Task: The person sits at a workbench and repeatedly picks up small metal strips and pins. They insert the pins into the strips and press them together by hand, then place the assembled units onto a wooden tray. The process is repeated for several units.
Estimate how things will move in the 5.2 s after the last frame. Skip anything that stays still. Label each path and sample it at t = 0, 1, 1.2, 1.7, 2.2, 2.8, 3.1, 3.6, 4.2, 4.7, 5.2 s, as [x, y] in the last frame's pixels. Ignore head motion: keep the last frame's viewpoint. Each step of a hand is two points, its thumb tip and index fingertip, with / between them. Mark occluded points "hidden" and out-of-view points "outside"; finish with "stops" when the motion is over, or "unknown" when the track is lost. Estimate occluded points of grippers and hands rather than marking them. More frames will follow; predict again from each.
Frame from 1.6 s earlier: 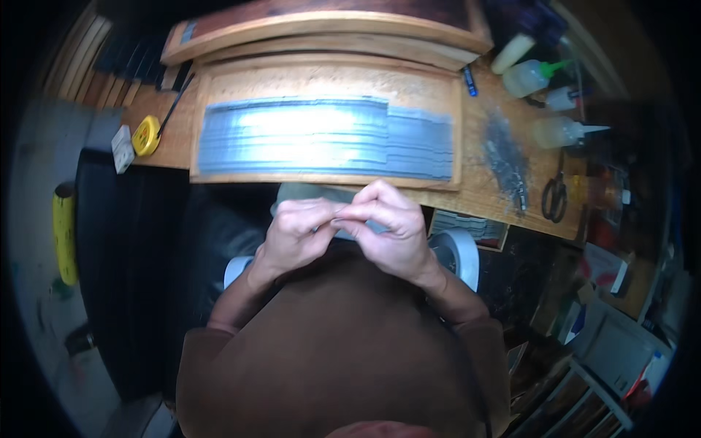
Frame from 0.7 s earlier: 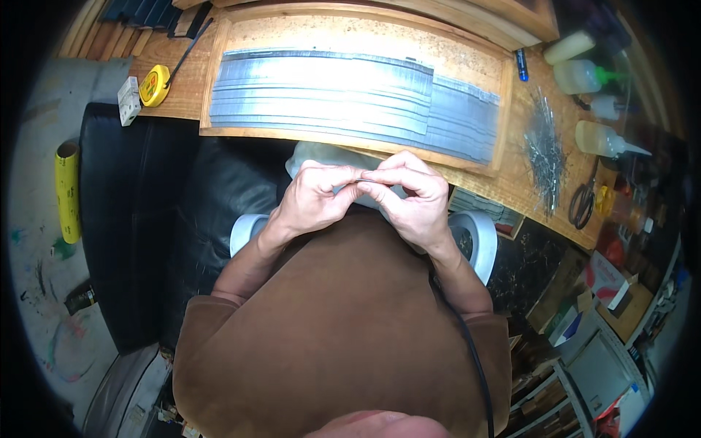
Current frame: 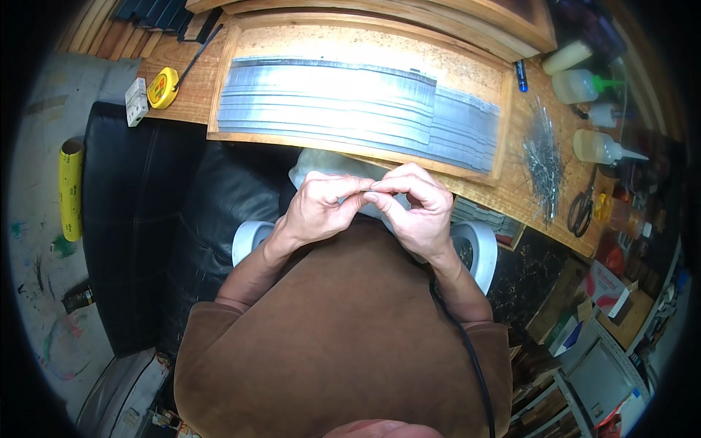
small stack of thin metal strips: [367, 191] [366, 193] [366, 195] [368, 195] [366, 199] [367, 199] [368, 199] [389, 193] [408, 184] [390, 227] [383, 210]
left hand: [368, 197]/[376, 185] [369, 198]/[375, 186] [372, 201]/[377, 189] [371, 201]/[377, 190] [368, 202]/[377, 190] [367, 204]/[375, 191] [370, 202]/[378, 192] [391, 198]/[403, 188] [406, 183]/[421, 177] [404, 221]/[405, 225] [389, 213]/[392, 211]
right hand: [369, 196]/[374, 187] [368, 199]/[374, 193] [373, 198]/[379, 192] [379, 201]/[383, 191] [372, 203]/[375, 195] [375, 201]/[378, 195] [378, 201]/[380, 195] [506, 198]/[510, 190] [415, 189]/[416, 174] [401, 205]/[396, 200] [388, 212]/[391, 201]

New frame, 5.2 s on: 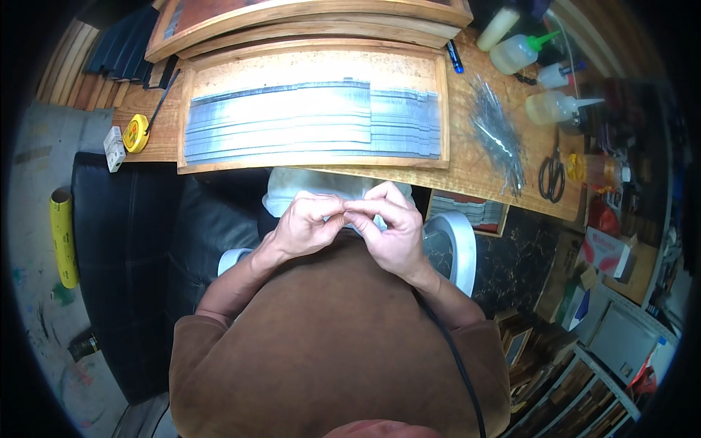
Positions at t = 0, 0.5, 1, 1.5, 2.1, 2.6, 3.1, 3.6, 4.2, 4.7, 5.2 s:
small stack of thin metal strips: [344, 214] [350, 181] [336, 189] [347, 174] [339, 197] [325, 213] stops
left hand: [351, 216]/[354, 213] [355, 183]/[369, 172] [346, 187]/[355, 180] [352, 178]/[367, 168] [340, 202]/[350, 191] [333, 213]/[336, 207] [336, 219]/[341, 207] [338, 219]/[344, 211] [335, 219]/[341, 210] stops
right hand: [348, 214]/[348, 203] [351, 189]/[349, 170] [339, 193]/[338, 174] [354, 178]/[349, 167] [333, 209]/[334, 187] [329, 218]/[324, 206] [328, 221]/[325, 209] [329, 221]/[327, 210] [328, 221]/[328, 209] [328, 220]/[331, 209] [330, 219]/[334, 210]

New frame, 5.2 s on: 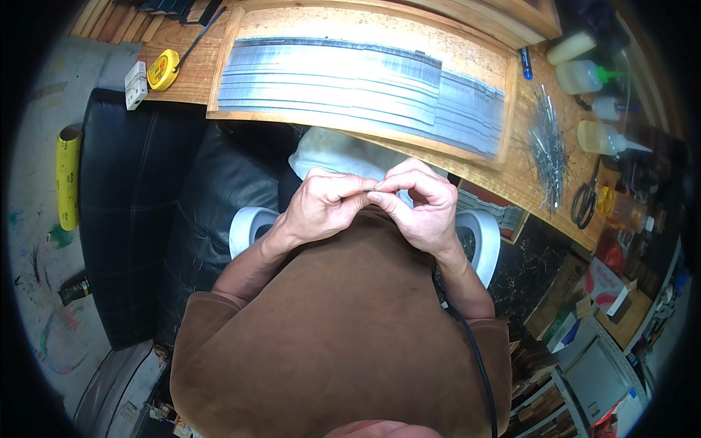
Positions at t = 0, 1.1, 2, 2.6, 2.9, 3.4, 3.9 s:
small stack of thin metal strips: [369, 191] [369, 191] [367, 192] [387, 192] [389, 185] [408, 180] [420, 162]
left hand: [377, 198]/[383, 184] [378, 199]/[383, 186] [379, 200]/[381, 193] [382, 195]/[392, 182] [392, 189]/[403, 177] [421, 182]/[419, 184] [428, 171]/[432, 168]
right hand: [371, 196]/[379, 187] [376, 193]/[379, 187] [371, 198]/[373, 186] [402, 197]/[405, 190] [542, 165]/[546, 156] [415, 192]/[421, 175] [428, 168]/[435, 159]

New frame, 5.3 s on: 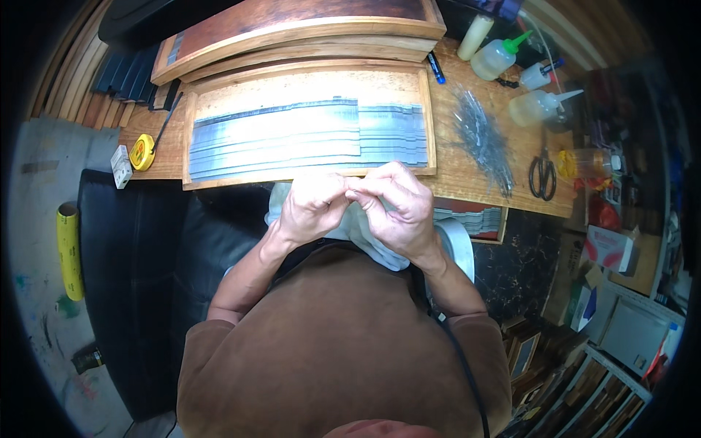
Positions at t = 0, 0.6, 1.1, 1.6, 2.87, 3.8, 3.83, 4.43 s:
small stack of thin metal strips: [347, 191] [320, 223] [320, 225] [322, 227] [326, 224] [326, 223] [327, 223] [356, 199]
left hand: [351, 194]/[363, 188] [331, 222]/[333, 221] [327, 226]/[333, 220] [330, 230]/[337, 220] [329, 230]/[332, 219] [330, 230]/[333, 219] [330, 229]/[333, 219] [360, 203]/[365, 188]
right hand: [353, 195]/[352, 187] [327, 223]/[325, 214] [323, 228]/[320, 218] [324, 230]/[323, 223] [328, 227]/[330, 221] [332, 222]/[333, 218] [332, 221]/[334, 217] [364, 200]/[366, 195]

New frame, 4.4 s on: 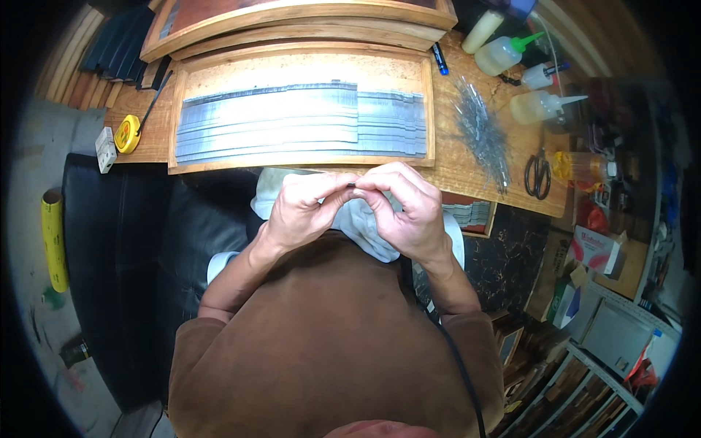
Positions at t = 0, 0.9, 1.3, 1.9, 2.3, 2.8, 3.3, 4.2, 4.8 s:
small stack of thin metal strips: [352, 187] [349, 176] [354, 191] [342, 208] [319, 210] [316, 207] [313, 209] [316, 210] [321, 210]
left hand: [354, 191]/[361, 177] [348, 180]/[366, 168] [358, 199]/[366, 187] [347, 210]/[351, 212] [320, 209]/[330, 200] [317, 211]/[325, 203] [320, 213]/[326, 204] [324, 215]/[331, 201] [327, 216]/[332, 201]
right hand: [360, 189]/[363, 184] [354, 178]/[353, 171] [359, 190]/[363, 186] [341, 197]/[338, 194] [315, 217]/[319, 203] [314, 214]/[314, 201] [316, 213]/[315, 205] [318, 215]/[321, 207] [322, 215]/[325, 207]

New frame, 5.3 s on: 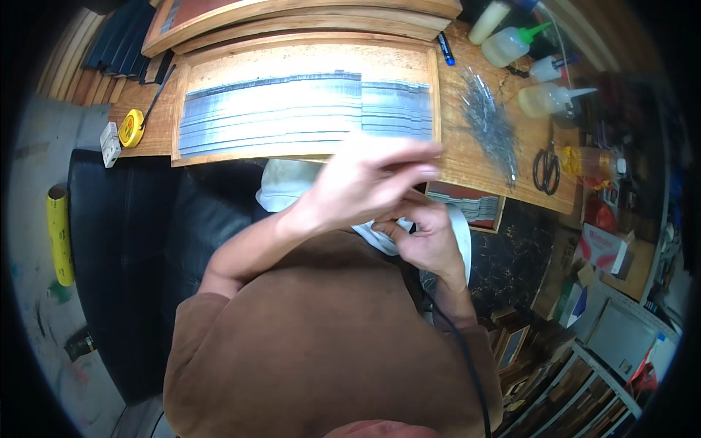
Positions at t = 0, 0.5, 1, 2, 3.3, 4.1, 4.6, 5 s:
small stack of thin metal strips: [349, 204] [373, 207] [359, 203] [350, 212] [324, 206] [341, 166] [314, 204] [314, 206]
left hand: [428, 176]/[441, 149] [372, 212]/[378, 207] [364, 194]/[368, 199] [355, 205]/[358, 207] [329, 212]/[337, 200] [342, 173]/[353, 157] [317, 207]/[323, 196] [321, 209]/[326, 197]
right hand: [379, 222]/[379, 219] [374, 193]/[378, 192] [360, 185]/[357, 190] [406, 191]/[409, 190] [329, 208]/[325, 196] [345, 167]/[346, 158] [318, 206]/[316, 196] [319, 208]/[317, 199]

